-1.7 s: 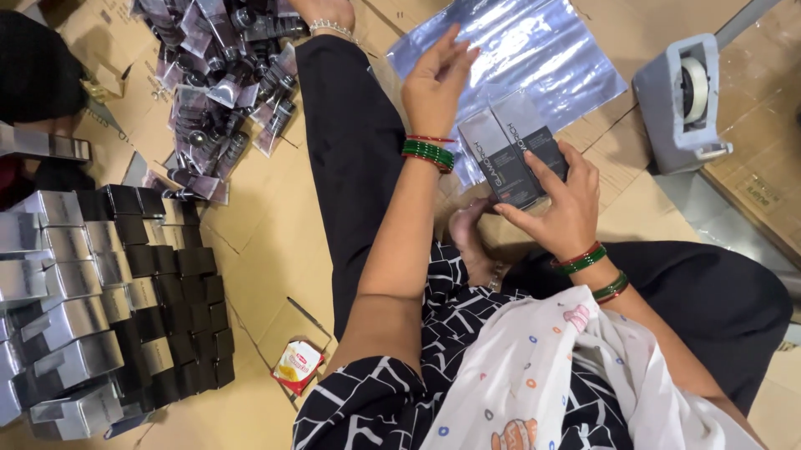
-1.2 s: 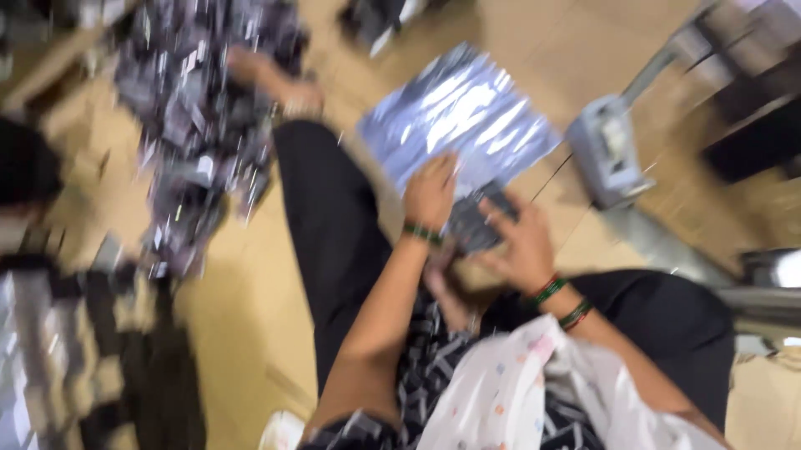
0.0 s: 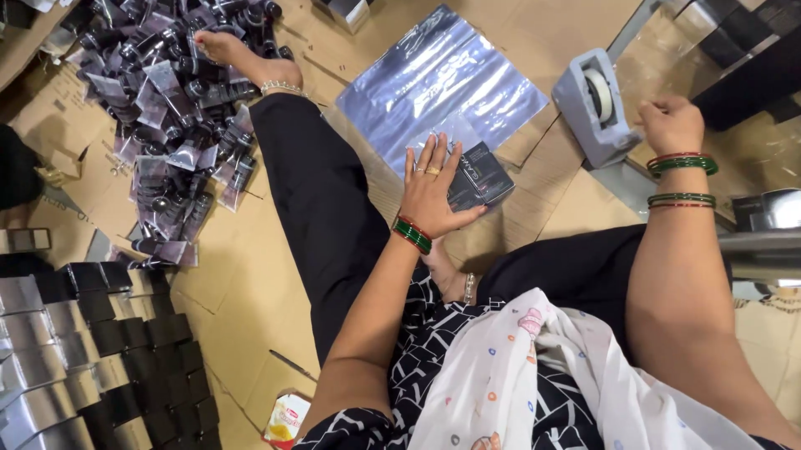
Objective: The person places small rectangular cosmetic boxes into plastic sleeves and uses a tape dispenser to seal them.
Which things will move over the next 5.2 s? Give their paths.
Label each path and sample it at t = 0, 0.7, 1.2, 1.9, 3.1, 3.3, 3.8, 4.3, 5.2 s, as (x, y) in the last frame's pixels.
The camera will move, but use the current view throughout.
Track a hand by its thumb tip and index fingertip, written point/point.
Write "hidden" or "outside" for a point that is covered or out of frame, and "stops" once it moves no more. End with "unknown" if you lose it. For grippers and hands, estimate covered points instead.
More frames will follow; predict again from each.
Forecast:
piece of clear tape: hidden hidden hidden hidden hidden hidden (610, 131) (608, 134) (616, 147)
right hand: (644, 106)/(651, 105) (623, 96)/(621, 111) (617, 117)/(624, 106) (606, 122)/(622, 103) (617, 136)/(599, 101) (625, 132)/(599, 100) (628, 144)/(613, 134) (622, 149)/(612, 137) (624, 161)/(631, 170)

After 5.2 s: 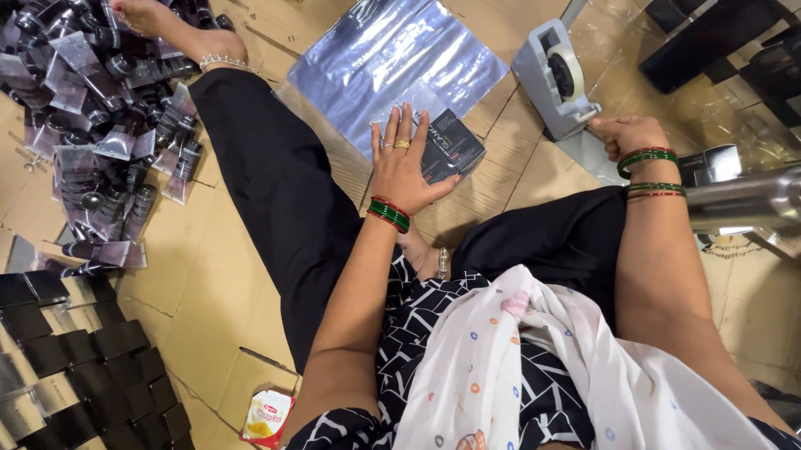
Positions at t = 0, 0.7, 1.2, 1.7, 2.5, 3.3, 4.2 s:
bundle of black and silver boxes in a plastic sleeve: (438, 138) (438, 138) (433, 144) (411, 148) (411, 148) (411, 148) (416, 157)
piece of clear tape: (584, 109) (587, 110) (588, 109) (584, 115) (590, 119) hidden (395, 113)
left hand: (454, 181)/(423, 112) (454, 181)/(423, 112) (444, 146)/(397, 79) (586, 175)/(588, 99) (582, 130)/(584, 62) (564, 183)/(577, 127) (403, 138)/(401, 115)
right hand: (593, 123)/(599, 132) (591, 123)/(598, 121) (591, 122)/(598, 121) (589, 126)/(598, 123) (592, 126)/(600, 124) (648, 87)/(646, 89) (398, 107)/(401, 109)

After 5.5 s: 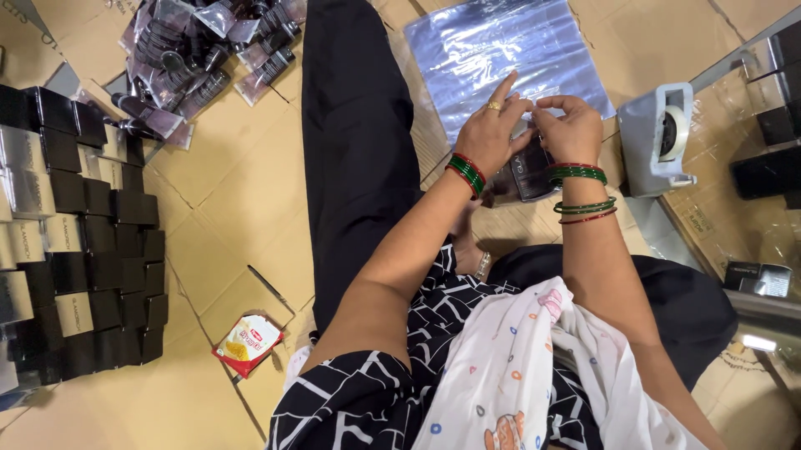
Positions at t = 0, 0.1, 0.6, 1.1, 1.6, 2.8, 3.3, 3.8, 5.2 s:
bundle of black and silver boxes in a plastic sleeve: (526, 155) (526, 155) (526, 156) (526, 150) (528, 154) (564, 170) (536, 196) (513, 184) outside
left hand: (532, 130)/(527, 104) (532, 130)/(530, 107) (528, 132)/(537, 101) (523, 120)/(529, 96) (540, 121)/(530, 104) (522, 122)/(513, 89) (498, 183)/(489, 150) (445, 183)/(440, 136) (490, 240)/(470, 237)
right hand: (536, 108)/(540, 104) (538, 110)/(541, 105) (539, 110)/(543, 95) (540, 137)/(553, 120) (544, 139)/(551, 126) (631, 177)/(626, 144) unknown

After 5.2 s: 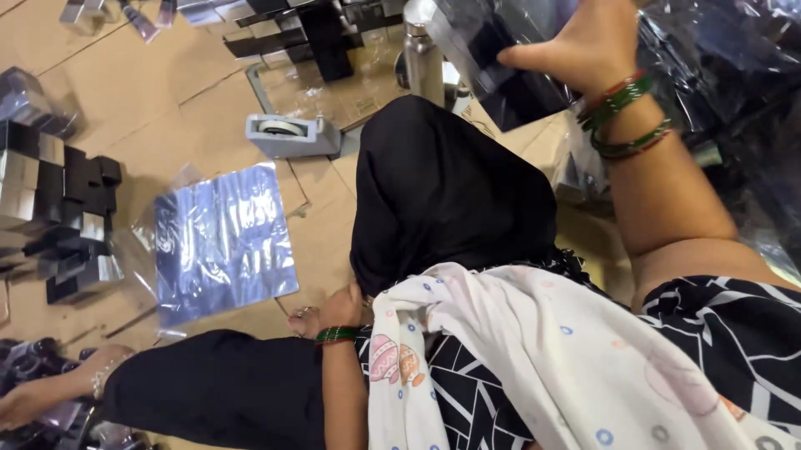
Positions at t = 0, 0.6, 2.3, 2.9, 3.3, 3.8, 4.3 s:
bundle of black and silver boxes in a plastic sleeve: (513, 56) (546, 33) hidden hidden hidden hidden hidden
left hand: (353, 283)/(352, 295) (351, 281)/(348, 279) (359, 321)/(347, 280) (374, 285)/(365, 250) (372, 271)/(361, 242) (372, 277)/(362, 252) (372, 277)/(360, 258)
right hand: (515, 58)/outside (528, 53)/(539, 8) (307, 287)/(295, 284) (303, 269)/(296, 266) stops

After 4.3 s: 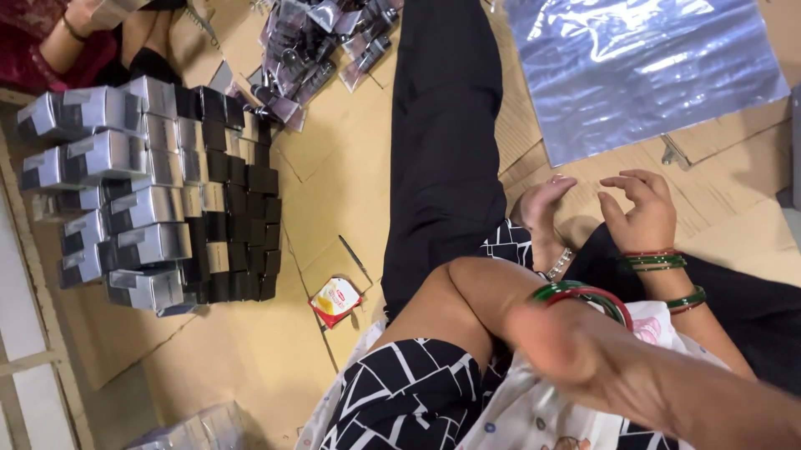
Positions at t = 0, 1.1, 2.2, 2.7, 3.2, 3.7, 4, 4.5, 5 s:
clear plastic sleeve: (632, 37) (632, 37) (632, 37) (665, 33) (699, 88) (770, 159) (759, 149) (689, 139) (666, 123)
left hand: outside (702, 156)/(705, 141) (631, 89)/(616, 70) (586, 29)/(559, 36) (604, 174)/(604, 143) (608, 196)/(639, 189) (625, 177)/(628, 141) (554, 127)/(539, 106) (576, 62)/(573, 34)
right hand: (604, 197)/(607, 184) (597, 206)/(604, 191) (672, 178)/(673, 172) (670, 184)/(671, 176) (739, 157)/(743, 168) (748, 161)/(777, 163) (737, 175)/(750, 156) (748, 162)/(742, 158) (693, 173)/(717, 173)

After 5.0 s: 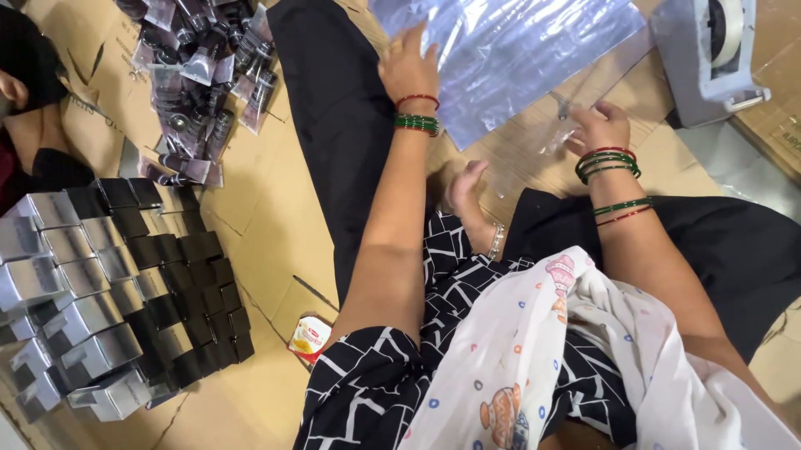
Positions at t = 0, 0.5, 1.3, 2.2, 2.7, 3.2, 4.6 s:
clear plastic sleeve: (519, 81) (523, 77) (520, 54) (511, 48) (518, 56) (507, 47) (464, 34)
left hand: (438, 47)/(425, 23) (534, 172)/(528, 144) (507, 124)/(505, 114) (482, 104)/(485, 103) (482, 150)/(494, 123) (475, 154)/(479, 106) (466, 136)/(475, 105)
right hand: (580, 108)/(602, 100) (567, 106)/(587, 103) (551, 119)/(544, 106) (520, 138)/(520, 131) (534, 115)/(566, 98) (556, 113)/(616, 71) outside

